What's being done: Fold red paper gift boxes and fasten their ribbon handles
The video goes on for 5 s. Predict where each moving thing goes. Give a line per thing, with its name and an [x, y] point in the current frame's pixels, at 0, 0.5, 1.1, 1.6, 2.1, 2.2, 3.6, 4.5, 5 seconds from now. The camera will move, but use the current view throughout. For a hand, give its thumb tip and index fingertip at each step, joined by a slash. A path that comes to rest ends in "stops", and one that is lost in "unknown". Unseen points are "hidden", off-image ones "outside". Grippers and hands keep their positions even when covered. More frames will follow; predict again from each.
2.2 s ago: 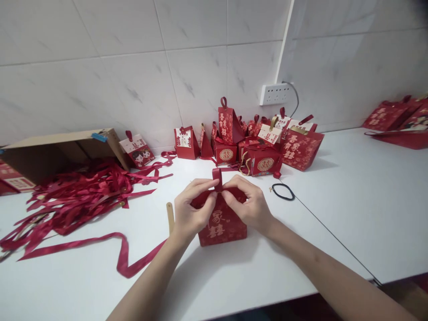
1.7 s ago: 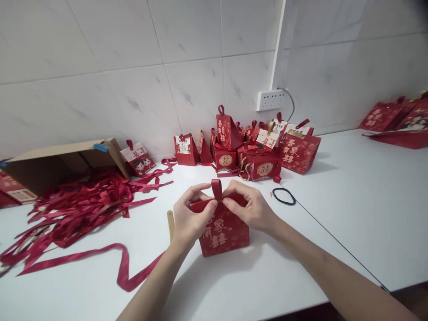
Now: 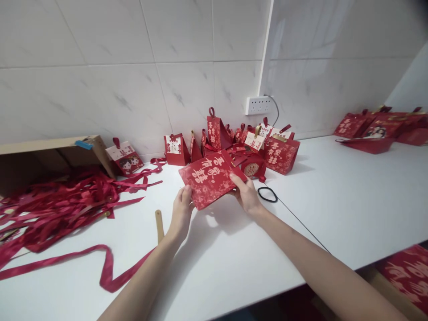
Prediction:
red gift box with red ribbon handle: [211, 179] [218, 184] [225, 187] [220, 181] [223, 185] [224, 186] [215, 169] [216, 176] [214, 180]
left hand: [190, 184]/[196, 184] [218, 210]/[196, 175] [213, 211]/[203, 181] [212, 206]/[194, 179] [215, 209]/[195, 180] [216, 209]/[197, 181] [201, 195]/[195, 184] [208, 196]/[205, 194] [216, 205]/[206, 192]
right hand: [230, 174]/[229, 171] [229, 181]/[229, 180] [229, 178]/[221, 177] [227, 187]/[225, 180] [229, 177]/[218, 176] [230, 176]/[218, 176] [234, 172]/[229, 173] [236, 172]/[233, 169] [239, 170]/[234, 170]

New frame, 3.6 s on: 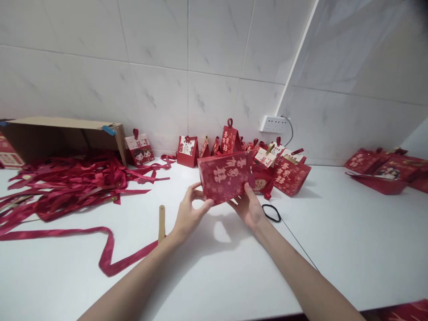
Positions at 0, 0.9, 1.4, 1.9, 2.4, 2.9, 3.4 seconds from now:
red gift box with red ribbon handle: [226, 177] [226, 183] [223, 186] [228, 195] [227, 196] [226, 203] [226, 200]
left hand: [210, 198]/[204, 186] [216, 201]/[211, 199] [223, 212]/[213, 196] [228, 229]/[223, 199] [222, 227]/[216, 194] unknown

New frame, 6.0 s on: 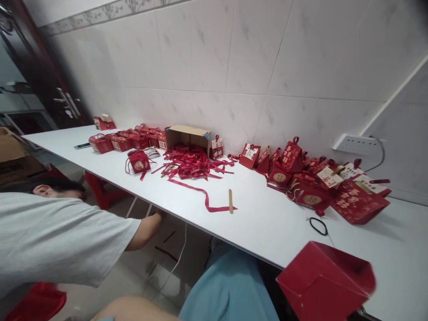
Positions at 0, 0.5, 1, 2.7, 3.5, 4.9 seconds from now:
red gift box with red ribbon handle: hidden [295, 245] [307, 234] [296, 227] [302, 229] [323, 250]

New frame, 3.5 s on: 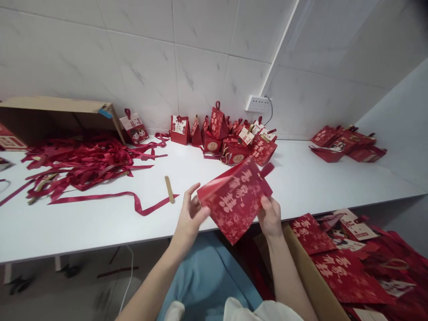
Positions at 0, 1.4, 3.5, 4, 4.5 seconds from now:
red gift box with red ribbon handle: [235, 200] [251, 206] hidden hidden hidden
red gift box with gold ribbon handle: [263, 151] [263, 151] [263, 151] [258, 148] [272, 147]
left hand: [212, 206]/[208, 186] [222, 204]/[220, 197] [227, 226]/[222, 205] [211, 181]/[207, 187] [208, 175]/[204, 182]
right hand: [259, 194]/[254, 196] [276, 202]/[271, 212] unknown

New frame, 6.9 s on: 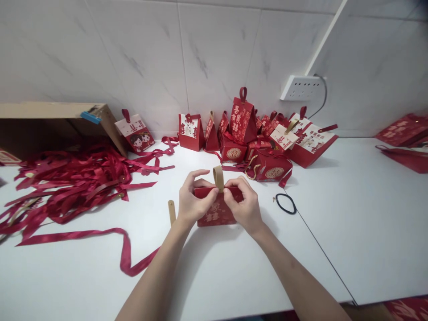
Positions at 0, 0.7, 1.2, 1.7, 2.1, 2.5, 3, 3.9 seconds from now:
red gift box with gold ribbon handle: [217, 206] [219, 209] [220, 210] [222, 212] [226, 195] [248, 177] [229, 176] [231, 188]
left hand: [216, 188]/[208, 172] [215, 189]/[217, 187] [219, 191]/[220, 192] [221, 192]/[219, 194] [210, 181]/[204, 173] [233, 199]/[222, 174] [212, 180]/[210, 173] [208, 185]/[216, 172]
right hand: [226, 189]/[225, 191] [227, 191]/[224, 191] [230, 192]/[229, 196] [229, 198]/[230, 185] [234, 194]/[235, 180] [256, 181]/[249, 174] [248, 179]/[243, 172] unknown

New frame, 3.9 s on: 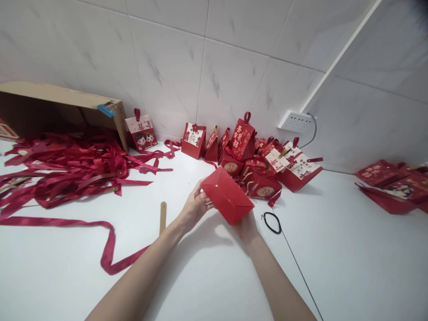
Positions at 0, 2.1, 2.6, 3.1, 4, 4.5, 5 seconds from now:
red gift box with gold ribbon handle: [227, 195] outside hidden hidden hidden hidden hidden
left hand: [207, 190]/[214, 180] [224, 211]/[223, 208] [224, 211]/[224, 208] [224, 211]/[223, 209] [222, 214]/[224, 214] [219, 212]/[223, 214] [217, 210]/[222, 214]

